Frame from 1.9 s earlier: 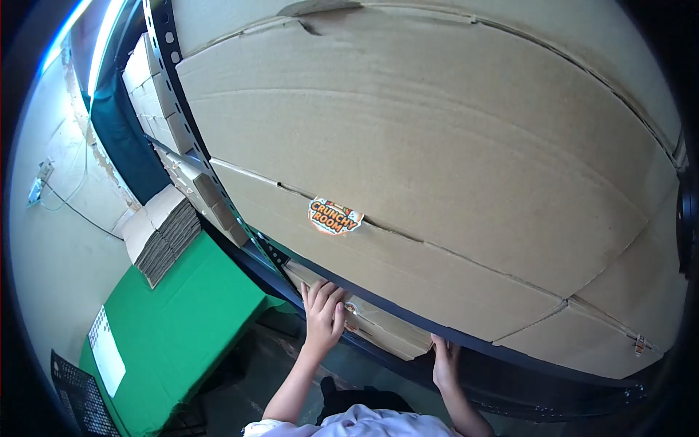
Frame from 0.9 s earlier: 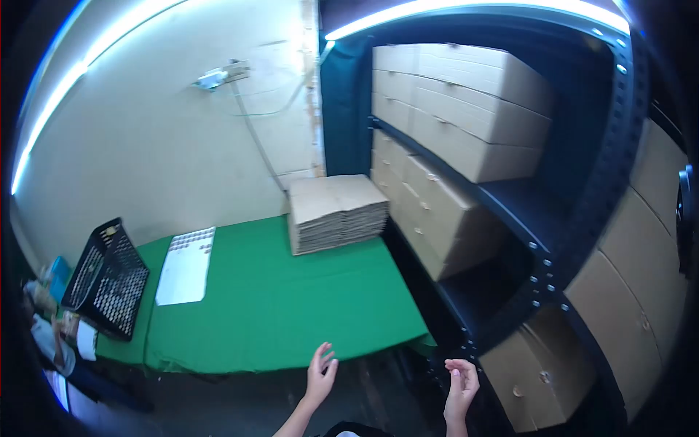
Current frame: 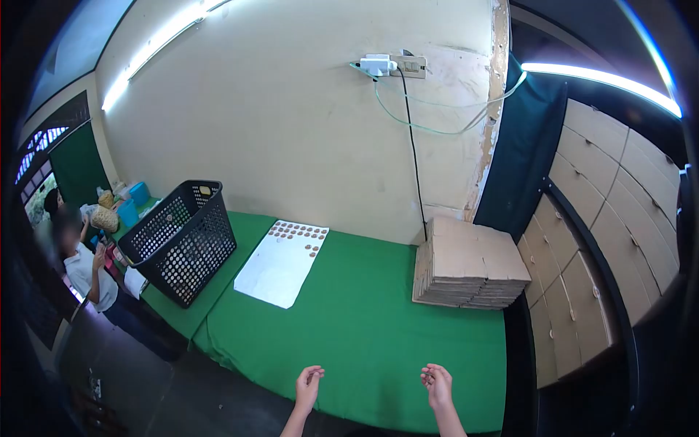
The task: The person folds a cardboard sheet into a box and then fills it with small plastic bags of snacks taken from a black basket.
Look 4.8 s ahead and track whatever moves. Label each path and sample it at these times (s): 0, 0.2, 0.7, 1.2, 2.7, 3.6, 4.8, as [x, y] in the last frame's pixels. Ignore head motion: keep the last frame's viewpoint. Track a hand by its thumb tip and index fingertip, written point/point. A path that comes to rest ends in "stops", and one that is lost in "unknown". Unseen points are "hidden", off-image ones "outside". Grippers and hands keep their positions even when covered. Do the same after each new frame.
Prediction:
foldable brown cardboard box: [476, 251] [476, 251] [476, 252] [459, 263] [287, 307] [281, 287] [259, 298]
left hand: [318, 372]/[320, 368] [334, 355]/[336, 351] [341, 340]/[342, 339] [316, 339]/[320, 338] [264, 312]/[277, 305] [229, 285]/[233, 284] [213, 274]/[221, 276]
right hand: [433, 369]/[429, 366] [438, 340]/[434, 338] [451, 274]/[448, 285] [445, 291]/[448, 284] [281, 331]/[294, 320] [326, 307]/[341, 301] [296, 326]/[305, 314]

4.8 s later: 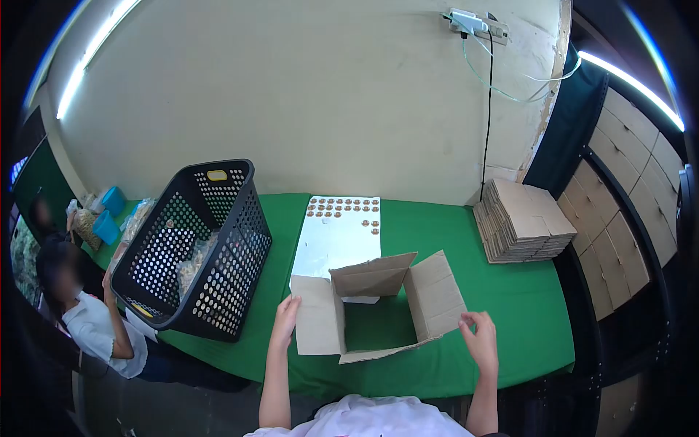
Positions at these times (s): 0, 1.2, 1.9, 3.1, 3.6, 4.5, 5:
foldable brown cardboard box: [378, 308] [388, 295] [388, 283] [377, 296] [376, 311] [373, 315] [381, 315]
left hand: [298, 297]/[305, 295] [335, 297]/[337, 285] [332, 327]/[344, 321] [342, 317]/[331, 297] [355, 304]/[351, 287] [368, 295]/[360, 278] [360, 285]/[356, 276]
right hand: [463, 327]/[469, 310] [414, 266]/[408, 251] [414, 249]/[407, 235] [392, 271]/[411, 250] [426, 294]/[426, 294] [383, 281]/[367, 256] [402, 287]/[380, 280]

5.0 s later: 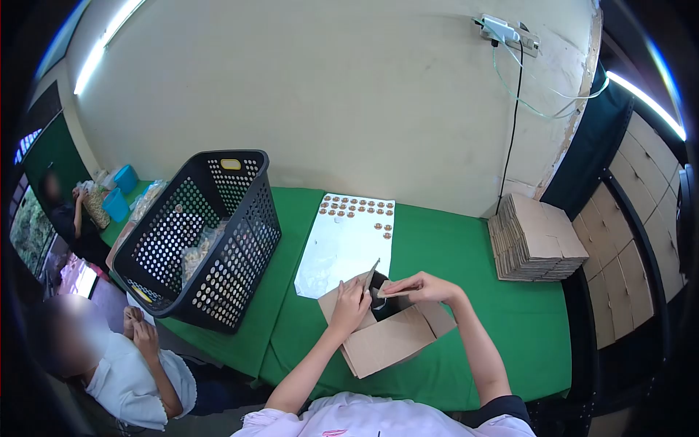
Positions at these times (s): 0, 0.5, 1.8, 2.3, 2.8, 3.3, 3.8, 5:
foldable brown cardboard box: [386, 326] [368, 323] [383, 307] [387, 330] [391, 332] [381, 339] [381, 330] [387, 331]
left hand: [367, 292]/[364, 282] [372, 301]/[366, 288] [325, 297]/[333, 288] [380, 350]/[356, 311] [359, 344]/[345, 317] [341, 343]/[337, 332] [355, 359]/[343, 338] [371, 360]/[356, 339]
right hand: [410, 299]/[388, 290] [382, 315]/[395, 290] [448, 310]/[436, 308] [386, 350]/[418, 324] [447, 348]/[455, 341] [390, 376]/[422, 342] [394, 366]/[422, 342] [394, 298]/[396, 291]

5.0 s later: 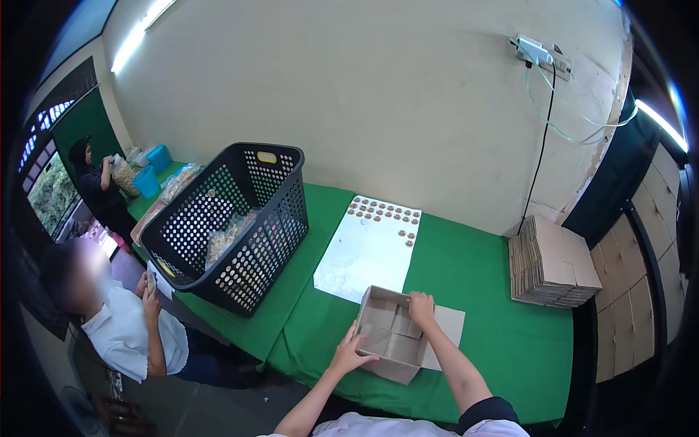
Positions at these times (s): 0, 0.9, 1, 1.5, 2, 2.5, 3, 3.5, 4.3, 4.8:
small clear bag of snacks: hidden hidden hidden hidden hidden hidden hidden [225, 255] [189, 239] [305, 311]
left hand: [376, 359]/[365, 337] [361, 334]/[358, 317] [361, 334]/[357, 317] [361, 330]/[355, 319] [274, 275]/[278, 259] [158, 224]/[160, 219] [169, 236]/[172, 228] [169, 236]/[172, 230] [191, 261]/[201, 249] [299, 316]/[304, 312]
right hand: [408, 304]/[411, 297] [424, 350]/[436, 332] [423, 347]/[436, 329] [413, 354]/[435, 336] [409, 328]/[426, 316] [211, 221]/[212, 229] [222, 255]/[226, 247] [226, 277]/[222, 274] [191, 265]/[191, 233] [304, 318]/[311, 310]

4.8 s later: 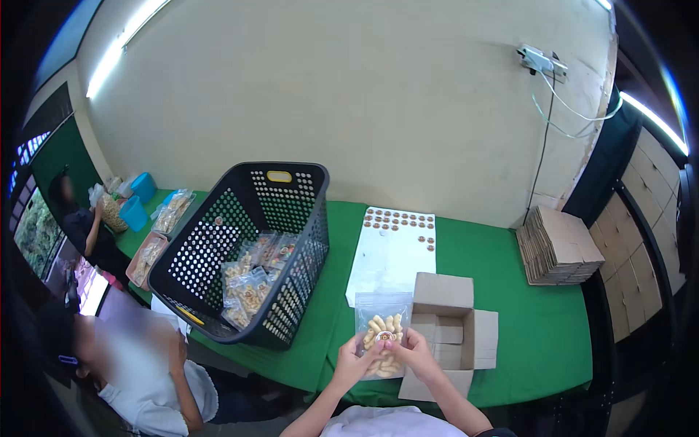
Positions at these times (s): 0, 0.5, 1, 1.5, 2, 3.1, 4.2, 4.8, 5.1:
small clear bag of snacks: [383, 335] [448, 355] [445, 344] [431, 331] [422, 331] [411, 315] stops
left hand: [380, 342]/[379, 336] [445, 359]/[444, 356] [446, 357]/[437, 349] [431, 334]/[429, 329] [419, 331]/[417, 335] [413, 309]/[411, 310] [417, 325]/[415, 320] [412, 316]/[412, 321] [412, 319]/[411, 321]
right hand: [388, 343]/[387, 332] [457, 356]/[451, 351] [458, 349]/[461, 336] [441, 331]/[443, 323] [434, 327]/[432, 329] [420, 308]/[418, 309] [424, 315]/[418, 317] [421, 316]/[418, 314] [419, 318]/[418, 312]

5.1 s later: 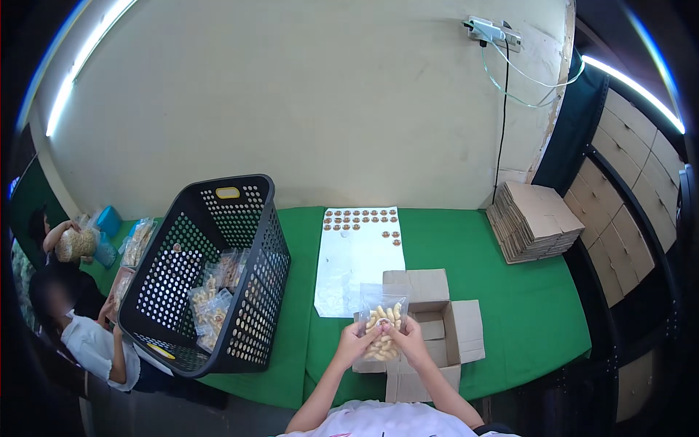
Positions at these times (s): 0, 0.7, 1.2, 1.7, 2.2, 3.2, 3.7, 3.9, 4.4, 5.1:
small clear bag of snacks: [383, 326] [381, 325] [375, 334] [374, 348] [353, 330] [375, 316] [376, 337] [379, 337] [375, 339] [382, 323]
left hand: [380, 326]/[380, 328] [377, 321]/[373, 325] [367, 312]/[369, 311] [378, 316]/[378, 316] [350, 299]/[355, 307] [388, 334]/[377, 306] [375, 320]/[375, 317] [375, 320]/[373, 318] [360, 319]/[362, 318] [387, 347]/[367, 317]
right hand: [387, 325]/[386, 318] [381, 331]/[384, 316] [381, 336]/[381, 326] [384, 322]/[385, 324] [370, 330]/[377, 335] [386, 322]/[384, 325] [381, 325]/[381, 319] [385, 320]/[384, 316] [398, 316]/[392, 316] [404, 320]/[398, 316]

